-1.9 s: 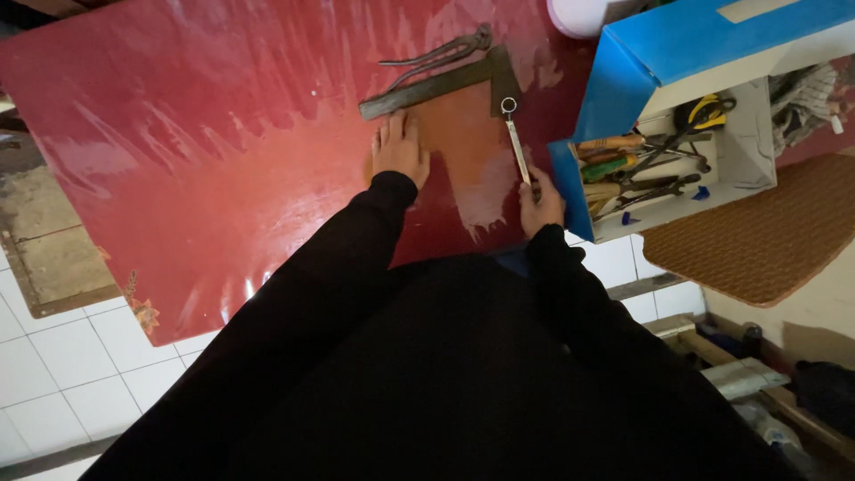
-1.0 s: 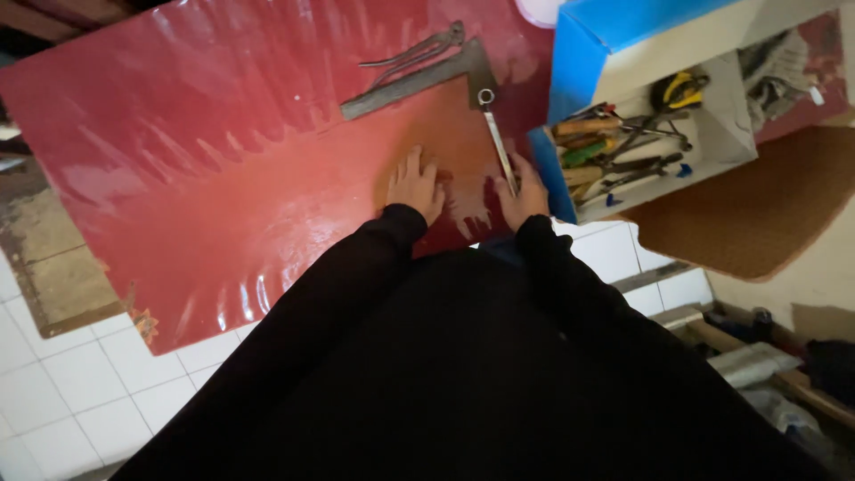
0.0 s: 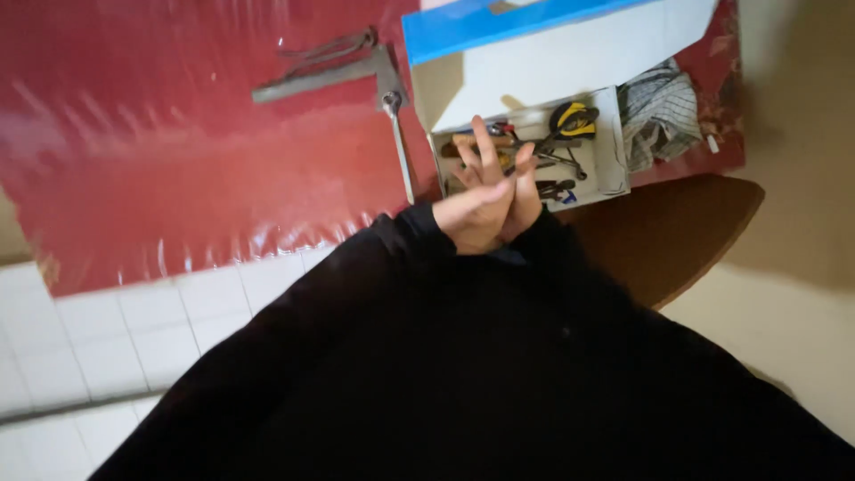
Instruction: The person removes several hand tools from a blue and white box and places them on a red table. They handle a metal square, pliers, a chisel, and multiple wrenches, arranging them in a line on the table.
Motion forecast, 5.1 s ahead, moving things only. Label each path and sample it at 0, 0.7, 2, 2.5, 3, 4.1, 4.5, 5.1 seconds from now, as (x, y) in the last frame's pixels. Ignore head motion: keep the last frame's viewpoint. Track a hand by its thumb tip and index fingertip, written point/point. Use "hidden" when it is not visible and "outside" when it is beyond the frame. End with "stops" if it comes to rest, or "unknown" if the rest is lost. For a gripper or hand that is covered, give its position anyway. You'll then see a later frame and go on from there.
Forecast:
dark ring wrench: (545, 144) (545, 144) (535, 154) (528, 163) (497, 193) (413, 272) (384, 269) (407, 245)
left hand: (488, 194)/(485, 163) (451, 216)/(454, 194) (474, 204)/(488, 197) (488, 207)/(498, 213) (442, 236)/(457, 235) (379, 308)/(391, 320) (366, 306)/(375, 311) (389, 292)/(396, 288)
right hand: (521, 165)/(520, 133) (533, 205)/(531, 189) (545, 140)/(537, 147) (540, 152)/(528, 153) (501, 186)/(497, 182) (406, 280)/(407, 265) (379, 275)/(376, 262) (400, 257)/(395, 246)

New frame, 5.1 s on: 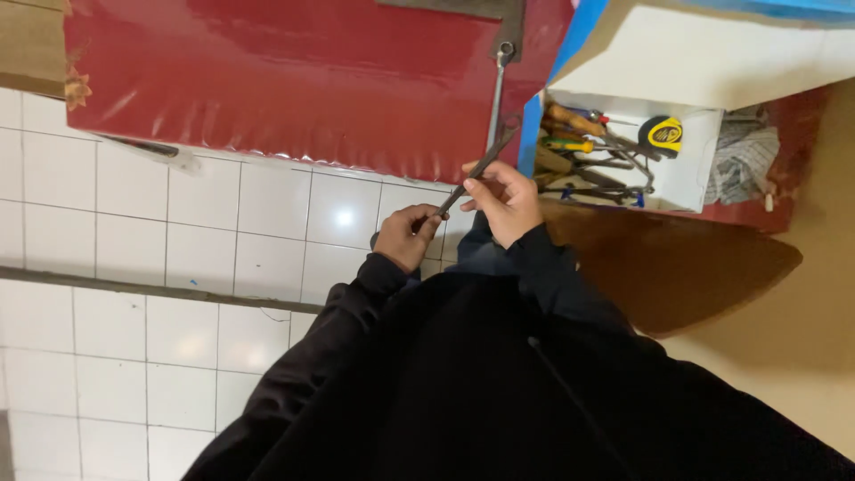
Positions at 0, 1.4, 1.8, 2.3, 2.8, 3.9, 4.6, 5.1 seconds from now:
dark ring wrench: (472, 178) (502, 147) (484, 143) (444, 126) (433, 124) (457, 128) stops
left hand: (435, 219)/(441, 219) (452, 170)/(451, 169) (435, 189)/(442, 179) (417, 172)/(420, 166) (424, 160)/(415, 163) (441, 160)/(444, 160) (434, 142)/(434, 139) (433, 146)/(433, 145)
right hand: (469, 182)/(466, 171) (518, 140)/(517, 136) (484, 141)/(485, 139) (442, 130)/(448, 129) (427, 137)/(440, 132) (453, 142)/(463, 139) (457, 132)/(466, 130) (452, 137)/(460, 135)

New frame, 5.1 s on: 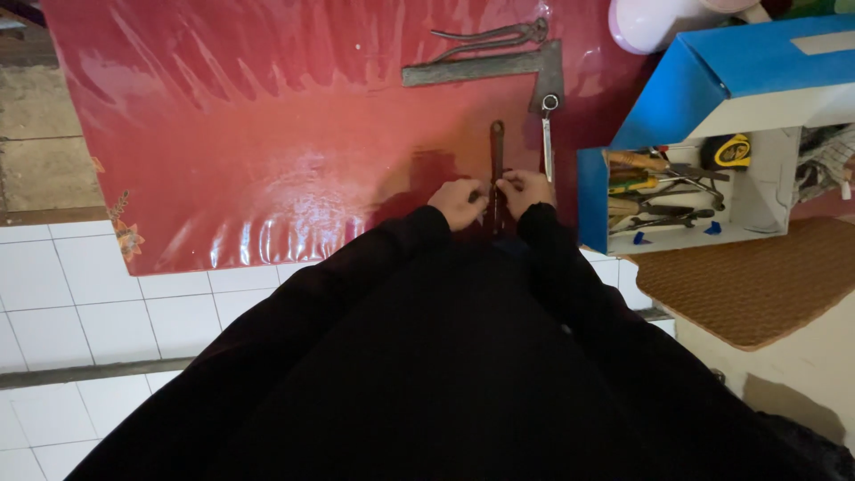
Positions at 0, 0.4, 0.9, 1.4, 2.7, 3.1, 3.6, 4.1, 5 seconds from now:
dark ring wrench: (497, 174) (497, 172) (497, 169) (498, 162) (500, 164) (496, 164) (497, 160) (497, 161) (481, 165)
left hand: (486, 201)/(484, 196) (485, 201)/(482, 195) (484, 202)/(475, 197) (491, 203)/(479, 190) (463, 174)/(456, 151) (467, 183)/(464, 166) (467, 182)/(465, 167) (468, 185)/(468, 168) (534, 198)/(538, 190)
right hand: (499, 181)/(506, 175) (499, 179)/(506, 172) (499, 176)/(506, 169) (491, 170)/(498, 168) (500, 184)/(501, 180) (497, 185)/(501, 179) (500, 179)/(506, 176) (500, 181)/(505, 177) (587, 193)/(585, 187)

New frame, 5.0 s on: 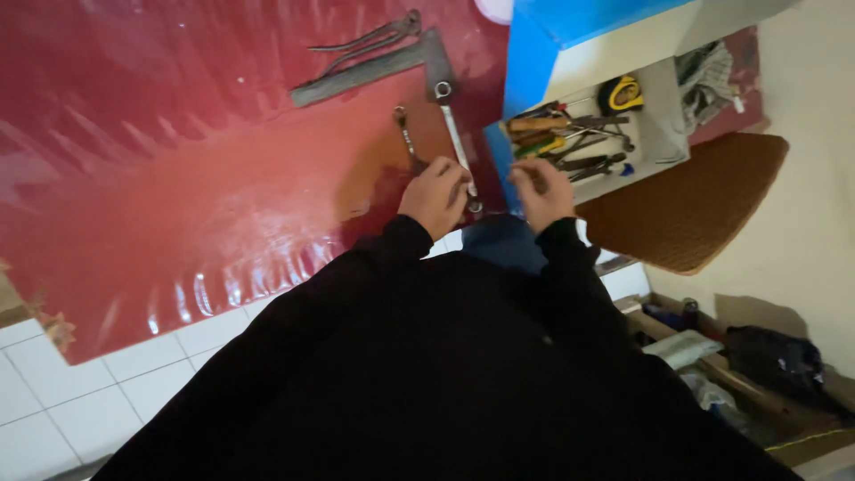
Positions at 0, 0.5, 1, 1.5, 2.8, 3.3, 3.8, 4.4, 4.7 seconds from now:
smaller silver ring wrench: hidden hidden hidden (626, 146) (579, 147) (555, 169) (518, 192) (469, 179) (479, 163)
left hand: (462, 188)/(465, 179) (559, 177)/(559, 169) (581, 166)/(582, 161) (601, 169)/(594, 142) (546, 143)/(541, 129) (533, 166)/(533, 172) (512, 191)/(508, 192) (406, 177)/(384, 165) (427, 186)/(425, 177)
right hand: (516, 173)/(515, 167) (607, 145)/(610, 125) (622, 135)/(615, 128) (658, 145)/(646, 167) (602, 155)/(584, 142) (575, 176)/(558, 175) (535, 201)/(529, 196) (513, 183)/(499, 175) (524, 133)/(517, 134)

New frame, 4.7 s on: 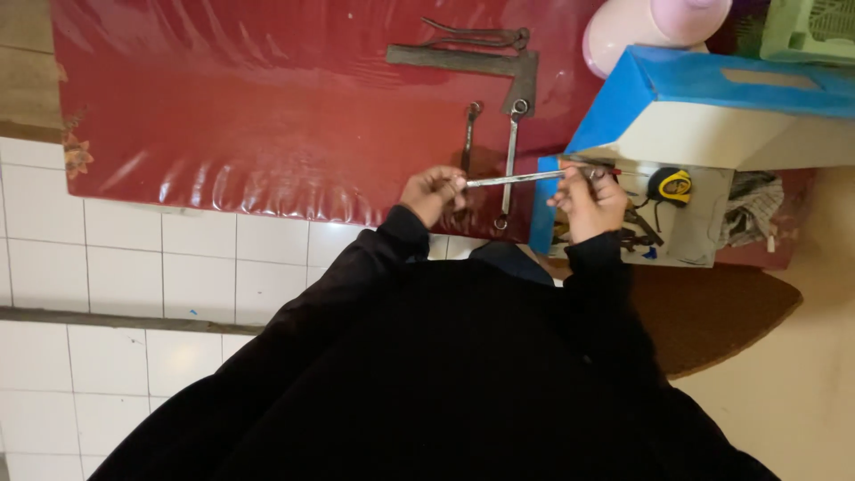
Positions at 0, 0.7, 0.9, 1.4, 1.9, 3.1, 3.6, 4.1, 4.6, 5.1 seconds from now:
dark ring wrench: (466, 155) (466, 155) (466, 155) (466, 155) (450, 140) (450, 154) stops
smaller silver ring wrench: (514, 179) (487, 166) (479, 146) (469, 147) (474, 150) (473, 153) (473, 152) (473, 152) (469, 163) (469, 163)
left hand: (456, 179)/(459, 170) (487, 193)/(484, 184) (477, 172)/(477, 164) (461, 167)/(465, 157) (438, 136)/(445, 133) (442, 146)/(442, 144) (440, 146)/(440, 143) (442, 148)/(438, 145) (465, 143)/(466, 141) (523, 193)/(526, 190)
right hand: (568, 171)/(562, 169) (494, 147)/(493, 139) (473, 157)/(483, 149) (466, 153)/(477, 148) (465, 156)/(479, 156) (466, 155)/(477, 154) (467, 154)/(478, 153) (466, 153)/(479, 153) (487, 151)/(490, 145) (554, 216)/(552, 212)

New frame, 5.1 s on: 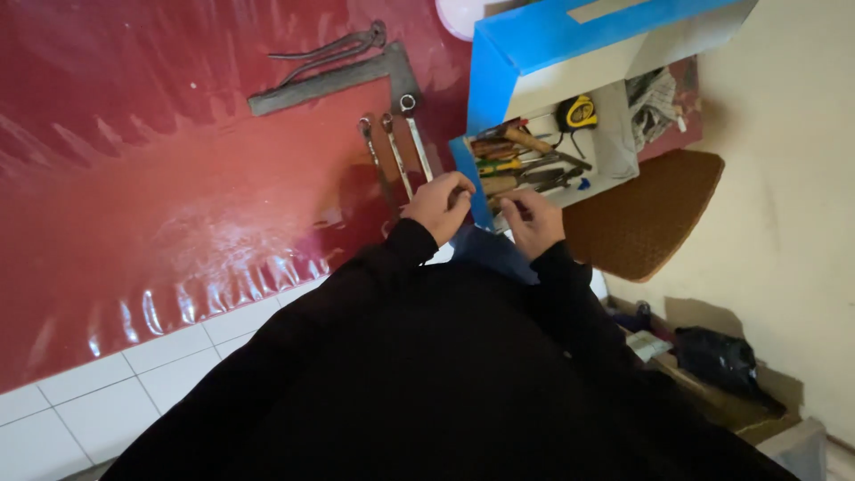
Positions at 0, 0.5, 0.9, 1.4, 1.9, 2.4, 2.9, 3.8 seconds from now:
green and yellow screwdriver: (508, 166) (508, 166) (508, 166) (508, 166) (508, 166) (516, 185) stops
left hand: (465, 195)/(466, 191) (509, 202)/(504, 195) (533, 214)/(526, 207) (530, 219)/(522, 200) (521, 219)/(499, 197) (522, 217)/(503, 213) (534, 218)/(514, 217) (533, 217)/(514, 214)
right hand: (503, 203)/(499, 199) (550, 187)/(549, 174) (559, 197)/(558, 187) (562, 185)/(555, 172) (568, 176)/(572, 165) (572, 161)/(581, 156) (570, 189)/(564, 179) (571, 192)/(577, 178)

